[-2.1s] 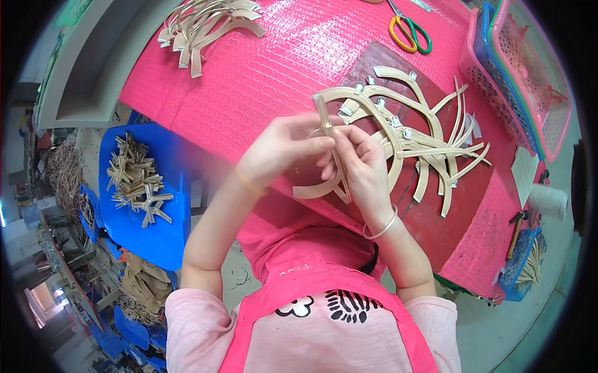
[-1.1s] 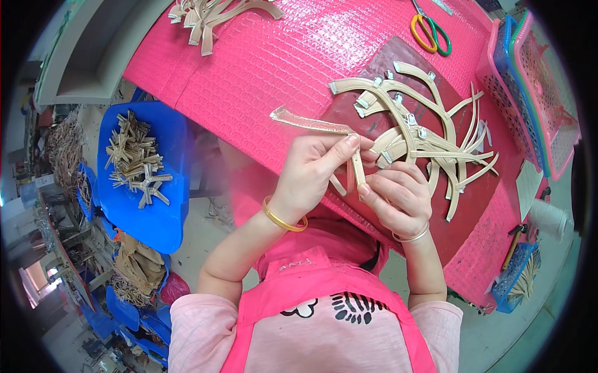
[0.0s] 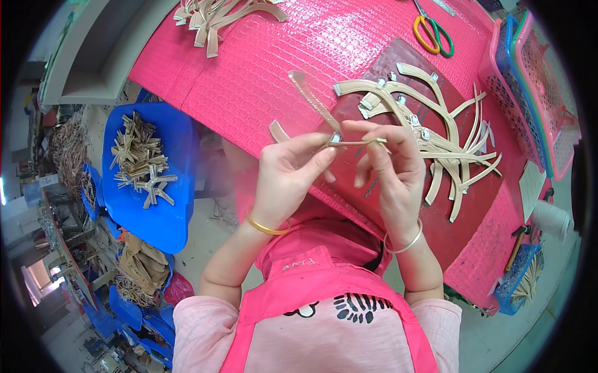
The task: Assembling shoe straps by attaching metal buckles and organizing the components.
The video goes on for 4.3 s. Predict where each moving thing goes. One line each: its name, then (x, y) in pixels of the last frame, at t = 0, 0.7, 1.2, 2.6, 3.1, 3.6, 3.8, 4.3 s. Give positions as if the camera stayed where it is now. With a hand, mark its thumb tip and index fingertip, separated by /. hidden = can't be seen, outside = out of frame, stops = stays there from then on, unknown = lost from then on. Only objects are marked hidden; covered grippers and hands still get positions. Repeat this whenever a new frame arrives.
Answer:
beige shoe strap with buckle: (331, 138) (299, 146) (294, 142) (266, 7) (250, 15) stops
beige shoe strap with buckle: (400, 114) (400, 114) (400, 114) (400, 114) (419, 129) (368, 135) (353, 133) (369, 162)
left hand: (333, 153)/(336, 137) (308, 154)/(297, 108) (299, 150)/(298, 133) (267, 20)/(268, 8) (361, 94)/(364, 80) (344, 126)/(340, 114) (343, 125)/(349, 121) (335, 131)/(340, 120)
right hand: (376, 143)/(371, 137) (351, 131)/(343, 126) (326, 141)/(324, 153) (434, 125)/(435, 115) (460, 223)/(458, 207) (379, 158)/(363, 150) (353, 136)/(341, 138) (469, 172)/(451, 172)

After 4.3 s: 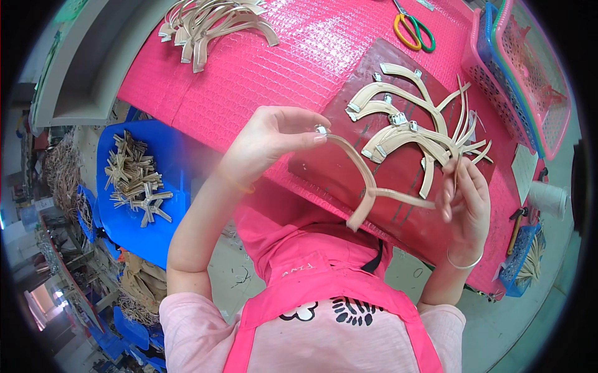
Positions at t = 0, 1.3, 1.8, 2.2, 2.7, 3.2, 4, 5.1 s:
beige shoe strap with buckle: (360, 163) (353, 147) (348, 145) (344, 149) (339, 149) (341, 154) (318, 151) (313, 140)
left hand: (325, 137)/(329, 125) (319, 129)/(316, 106) (349, 156)/(360, 155) (338, 140)/(356, 140) (332, 151)/(353, 154) (339, 166)/(352, 157) (313, 165)/(311, 141) (319, 153)/(317, 146)
right hand: (459, 163)/(441, 165) (361, 145)/(347, 145) (363, 156)/(358, 134) (355, 196)/(344, 183) (356, 188)/(353, 173) (355, 177)/(356, 167) (337, 166)/(331, 150) (325, 131)/(329, 132)

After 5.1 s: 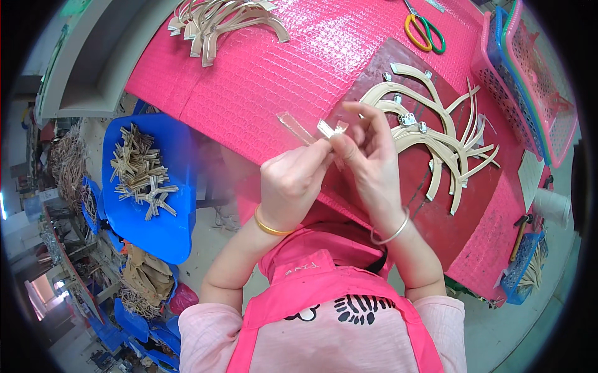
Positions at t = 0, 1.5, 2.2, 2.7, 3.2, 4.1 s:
beige shoe strap with buckle: (322, 138) (241, 29) stops
beige shoe strap with buckle: (426, 141) (395, 157) (361, 159) (360, 158) (372, 162) (371, 163)
left hand: (328, 151)/(327, 144) (359, 107)/(363, 108) (351, 136)/(358, 140) (347, 138)/(351, 127) (369, 159)/(376, 163) (372, 158)/(384, 162)
right hand: (336, 129)/(339, 130) (463, 268)/(459, 263) (364, 156)/(349, 161) (365, 166)/(351, 172) (385, 160)/(389, 133) (381, 196)/(387, 189)

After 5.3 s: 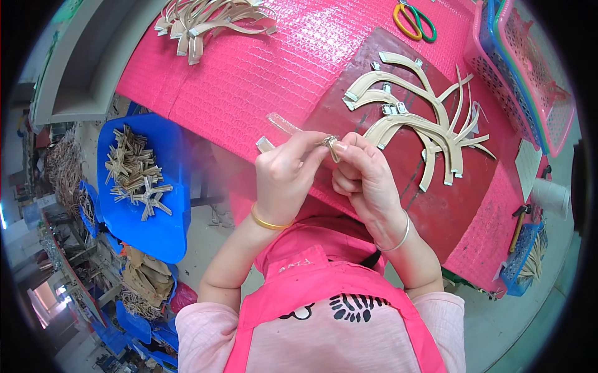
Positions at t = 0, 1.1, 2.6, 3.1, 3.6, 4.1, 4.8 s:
beige shoe strap with buckle: (327, 145) (232, 18) hidden hidden hidden hidden hidden
beige shoe strap with buckle: (428, 124) hidden hidden (431, 127) (359, 149) (354, 138) (342, 157)
left hand: (324, 147)/(321, 138) (230, 22)/(234, 16) (249, 29)/(246, 18) (400, 116)/(401, 105) (331, 122)/(326, 118) (332, 110)/(327, 109) (329, 124)/(333, 120)
right hand: (343, 144)/(347, 155) (328, 52)/(323, 59) (273, 13)/outside (464, 122)/(463, 119) (457, 251)/(450, 246) (407, 140)/(389, 132) (404, 145)/(387, 154)

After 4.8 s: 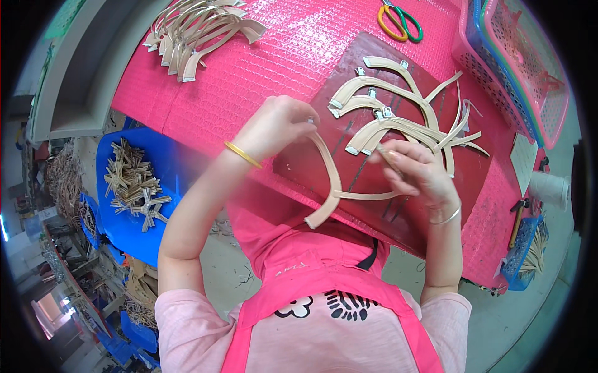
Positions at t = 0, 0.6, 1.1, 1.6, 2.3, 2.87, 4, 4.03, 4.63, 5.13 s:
beige shoe strap with buckle: (330, 166) (327, 173) (315, 178) (328, 161) (341, 173) (337, 169) (293, 160) (289, 158) (312, 177) (308, 176)
left hand: (316, 133)/(321, 129) (307, 120)/(319, 124) (317, 131)/(322, 120) (298, 149)/(293, 138) (347, 162)/(358, 165) (345, 163)/(355, 158) (309, 170)/(303, 132) (310, 168)/(305, 127) (316, 169)/(310, 163) (319, 175)/(316, 165)
right hand: (391, 151)/(374, 161) (324, 148)/(320, 160) (329, 137)/(315, 140) (327, 150)/(315, 147) (353, 204)/(346, 195) (353, 218)/(351, 207) (345, 169)/(339, 157) (344, 168)/(337, 156) (339, 158)/(349, 174) (329, 155)/(334, 164)

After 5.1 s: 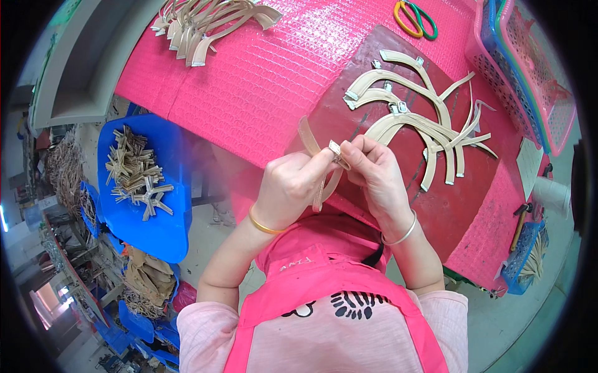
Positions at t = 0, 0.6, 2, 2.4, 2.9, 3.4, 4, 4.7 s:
beige shoe strap with buckle: (325, 166) (311, 136) (222, 35) stops
beige shoe strap with buckle: (420, 128) (420, 128) (409, 143) (354, 145) (361, 137) (352, 165) (343, 161) (338, 161)
left hand: (332, 166)/(329, 156) (283, 114)/(282, 106) (382, 126)/(387, 114) (313, 122)/(317, 109) (308, 118)/(309, 100) (333, 137)/(339, 122) (326, 124)/(341, 129) (315, 128)/(324, 121)
right hand: (343, 146)/(347, 156) (280, 78)/(282, 86) (459, 177)/(456, 165) (456, 250)/(455, 247) (492, 195)/(493, 180) (360, 146)/(345, 141) (344, 150)/(339, 153) (342, 160)/(330, 164)

